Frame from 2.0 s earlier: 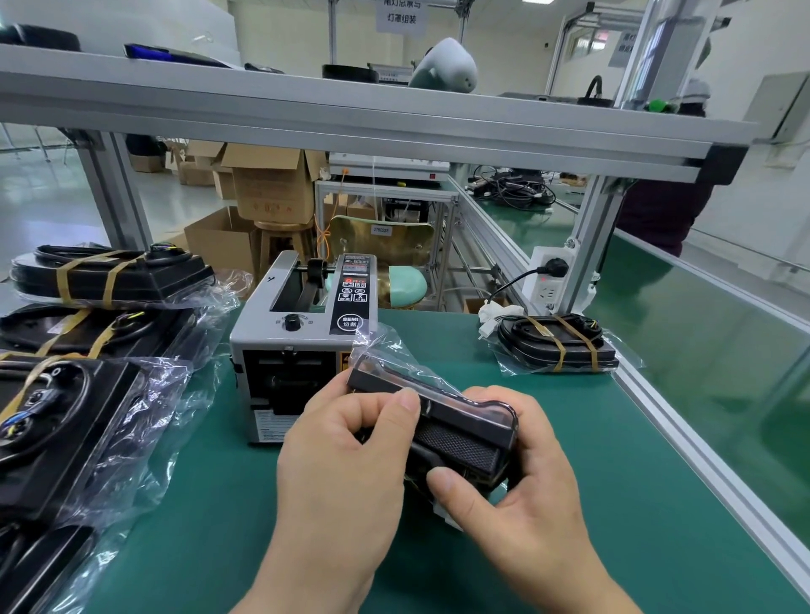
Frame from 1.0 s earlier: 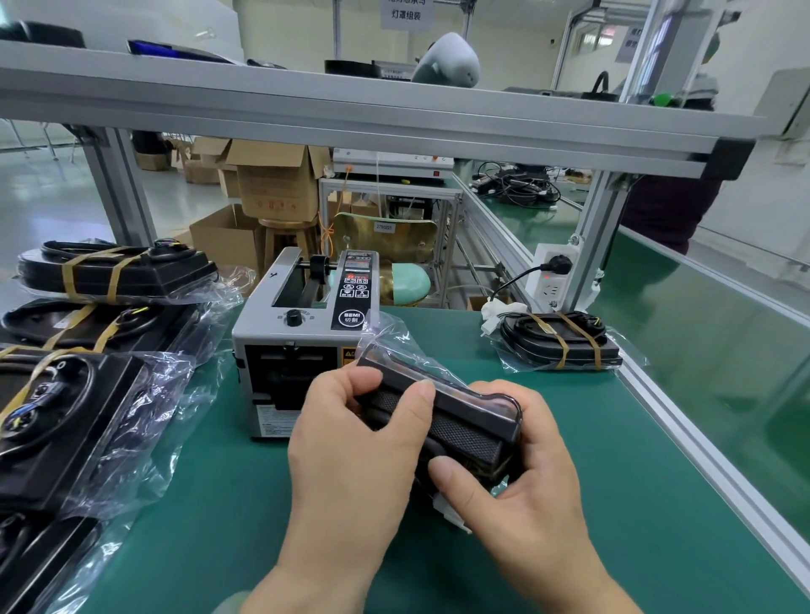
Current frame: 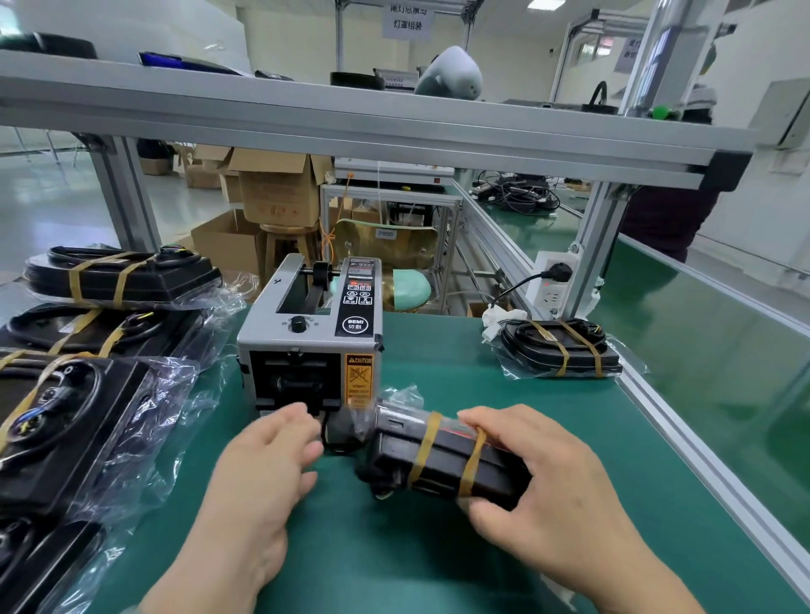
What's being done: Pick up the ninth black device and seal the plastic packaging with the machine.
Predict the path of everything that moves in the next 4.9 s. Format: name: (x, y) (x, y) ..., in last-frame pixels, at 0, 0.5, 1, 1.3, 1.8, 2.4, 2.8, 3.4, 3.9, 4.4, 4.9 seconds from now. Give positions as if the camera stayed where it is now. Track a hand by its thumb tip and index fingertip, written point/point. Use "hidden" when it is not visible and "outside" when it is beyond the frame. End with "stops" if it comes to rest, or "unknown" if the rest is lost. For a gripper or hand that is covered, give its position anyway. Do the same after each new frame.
left hand: (309, 412)/(317, 406) (292, 375)/(299, 379) (290, 365)/(290, 372) (291, 374)/(294, 377) (293, 368)/(293, 380) (294, 371)/(292, 369) (300, 378)/(298, 373) (338, 382)/(341, 386) (301, 387)/(302, 392) (297, 366)/(302, 378) (294, 372)/(296, 377)
right hand: (470, 498)/(451, 421) (467, 510)/(449, 430) (465, 513)/(446, 438) (466, 513)/(447, 437) (468, 511)/(448, 439) (466, 508)/(446, 438) (467, 509)/(447, 437) (469, 510)/(451, 436) (467, 510)/(449, 444) stops

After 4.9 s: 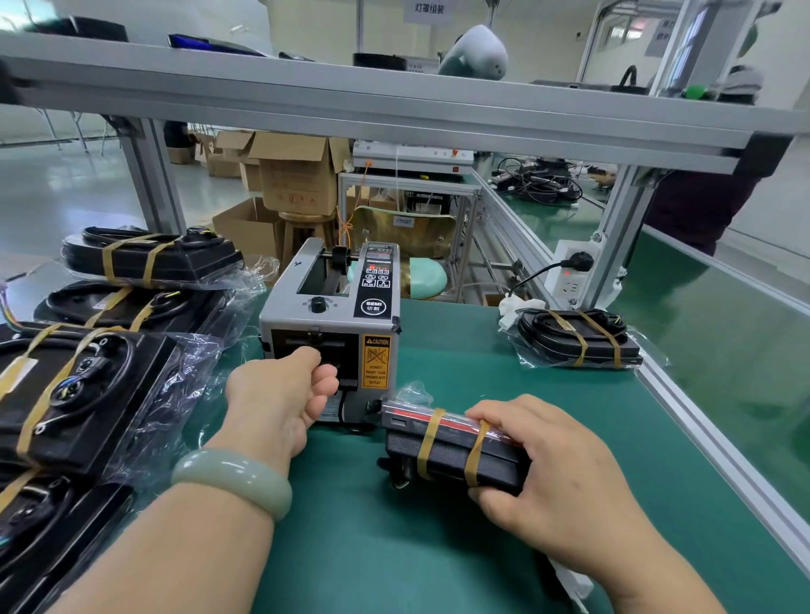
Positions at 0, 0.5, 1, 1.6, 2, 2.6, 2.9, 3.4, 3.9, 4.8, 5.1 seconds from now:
black and red device with plastic wrap and rubber bands: (456, 448) (455, 447) (448, 445) (446, 445) (446, 444) (447, 443) (446, 443) (446, 442) (446, 443) (477, 428) (472, 429)
small piece of clear tape: hidden (339, 378) (378, 411) (393, 411) (397, 410) hidden hidden hidden hidden hidden hidden
left hand: (313, 352)/(315, 357) (329, 363)/(338, 388) (376, 408)/(388, 412) (389, 401)/(399, 414) (389, 401)/(396, 430) (379, 395)/(391, 425) (386, 396)/(392, 428) (388, 399)/(392, 432) (398, 385)/(390, 406) (338, 387)/(344, 400) (307, 357)/(310, 367)
right hand: (481, 494)/(463, 425) (479, 492)/(464, 422) (473, 492)/(460, 428) (472, 494)/(459, 431) (472, 493)/(459, 431) (471, 495)/(459, 427) (473, 494)/(460, 429) (471, 492)/(459, 426) (471, 491)/(459, 428) (524, 474)/(524, 399) (512, 466)/(513, 399)

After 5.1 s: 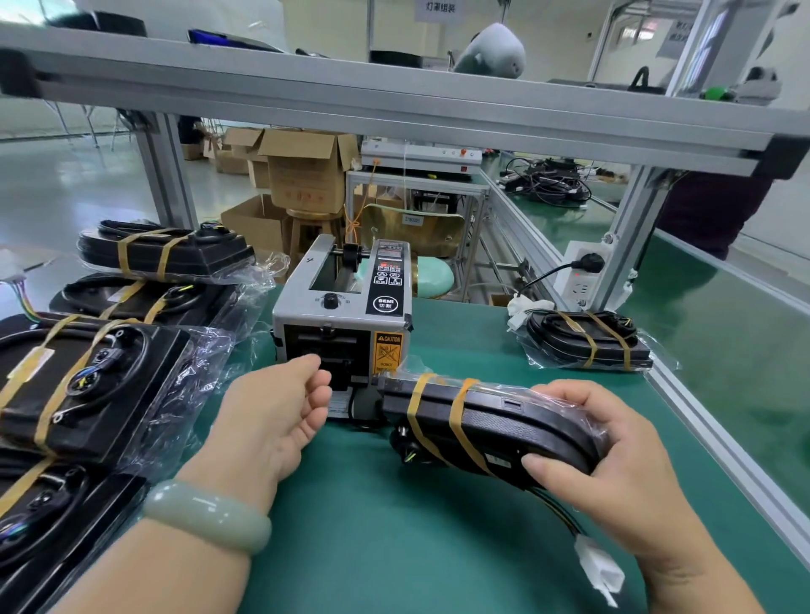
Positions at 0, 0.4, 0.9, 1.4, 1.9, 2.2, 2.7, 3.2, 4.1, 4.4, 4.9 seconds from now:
black and red device with plastic wrap and rubber bands: (485, 428) (483, 430) (477, 429) (465, 435) (467, 436) (467, 436) (466, 436) (468, 436) (469, 433) (469, 440) (452, 422)
small piece of clear tape: hidden hidden (327, 349) (444, 410) (455, 419) (459, 420) hidden hidden hidden hidden hidden
left hand: (319, 353)/(321, 363) (323, 341)/(320, 353) (319, 356)/(323, 364) (437, 399)/(441, 457) (444, 405)/(438, 466) (444, 402)/(445, 463) (442, 403)/(458, 449) (451, 404)/(445, 428) (531, 466)/(458, 413) (450, 482)/(479, 371) (450, 475)/(433, 389)
right hand: (524, 466)/(527, 399) (520, 468)/(526, 401) (512, 473)/(517, 406) (470, 477)/(478, 414) (470, 476)/(478, 414) (471, 479)/(478, 413) (468, 477)/(478, 413) (466, 479)/(478, 412) (476, 472)/(477, 413) (469, 485)/(477, 412) (509, 427)/(502, 425)

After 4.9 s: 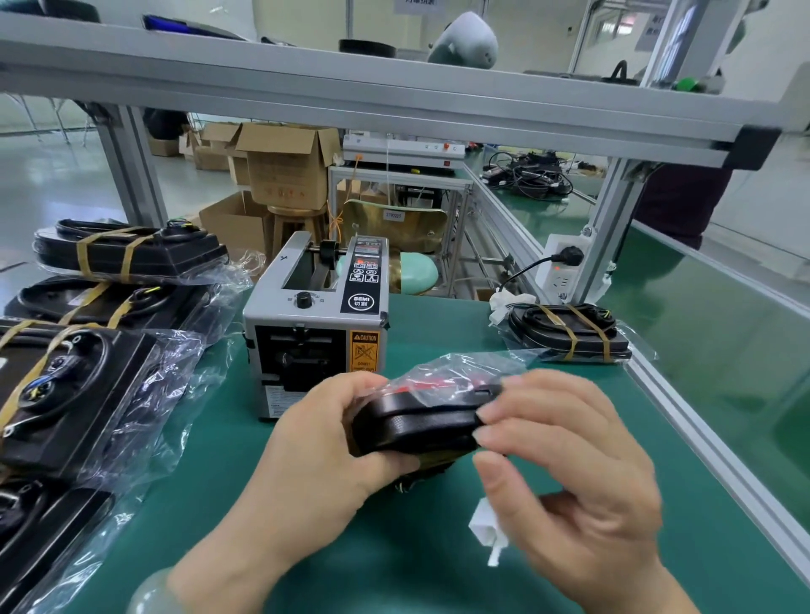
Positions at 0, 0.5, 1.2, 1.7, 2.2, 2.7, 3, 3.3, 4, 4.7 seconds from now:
black and red device with plastic wrap and rubber bands: (427, 422) (440, 432) (439, 453) (458, 418) stops
left hand: (427, 476)/(408, 388) (406, 492)/(402, 404) (395, 397)/(403, 411) (303, 355)/(305, 362) (304, 335)/(302, 353) (296, 333)/(307, 348) (299, 349)/(307, 354) (306, 350)/(315, 356) (311, 348)/(319, 352) (320, 369)/(322, 371)
right hand: (482, 427)/(476, 424) (457, 491)/(467, 370) (448, 494)/(440, 406) (449, 459)/(464, 387) stops

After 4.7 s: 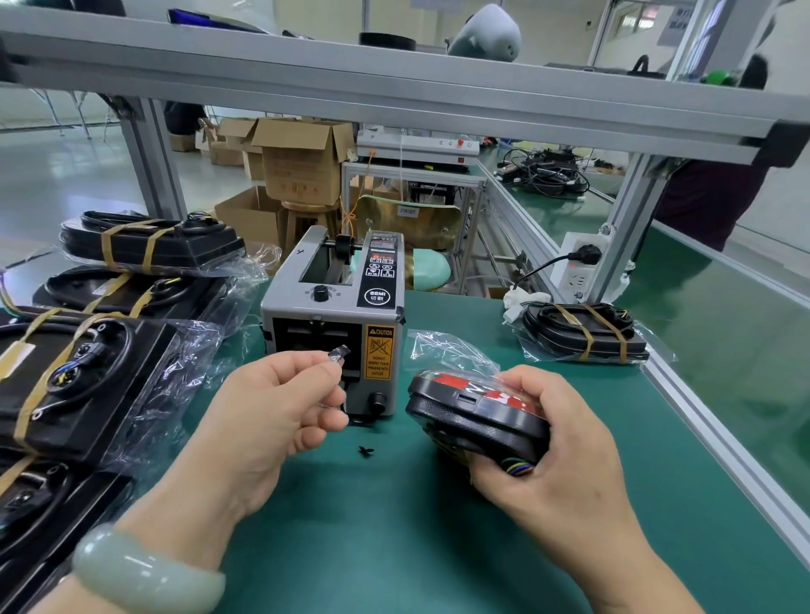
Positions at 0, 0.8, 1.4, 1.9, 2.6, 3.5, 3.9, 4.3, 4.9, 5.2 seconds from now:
black and red device with plastic wrap and rubber bands: (477, 414) (471, 419) (471, 426) (468, 428) (467, 429) (463, 430) (459, 428) (462, 427) (456, 419) (459, 426)
small piece of clear tape: (339, 354) (418, 401) (449, 416) (446, 414) (444, 413) hidden hidden hidden hidden hidden
left hand: (337, 362)/(338, 364) (414, 400)/(415, 412) (446, 400)/(440, 420) (449, 400)/(436, 418) (461, 398)/(437, 422) (445, 405)/(428, 423) (436, 407)/(382, 446) (460, 384)/(392, 352) (529, 478)/(443, 362) (489, 456)/(447, 367)
right hand: (469, 457)/(486, 382) (464, 453)/(477, 381) (461, 454)/(472, 387) (458, 453)/(468, 390) (457, 455)/(470, 387) (453, 457)/(464, 390) (453, 456)/(464, 386) (455, 452)/(470, 388) (455, 451)/(473, 388) (429, 492)/(490, 339)

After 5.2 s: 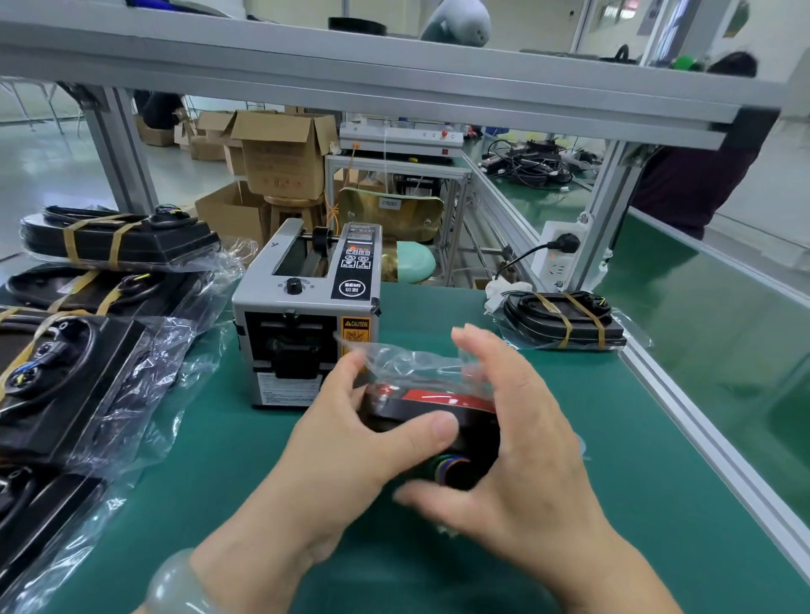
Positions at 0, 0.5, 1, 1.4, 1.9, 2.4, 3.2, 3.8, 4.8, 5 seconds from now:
black and red device with plastic wrap and rubber bands: (430, 415) (444, 422) (435, 436) (417, 436) (419, 437) (419, 439) stops
left hand: (457, 444)/(420, 357) (391, 390)/(349, 339) (429, 378)/(423, 393) (306, 351)/(312, 356) (286, 333)/(288, 344) (278, 340)/(284, 345) (377, 417)/(399, 430) (385, 419)/(403, 440) (387, 417)/(405, 432) (385, 419)/(395, 448)
right hand: (400, 482)/(460, 328) (440, 487)/(456, 380) (437, 488)/(424, 399) (426, 496)/(416, 419) (426, 493)/(416, 415) (426, 496)/(418, 418) (414, 505)/(415, 426) stops

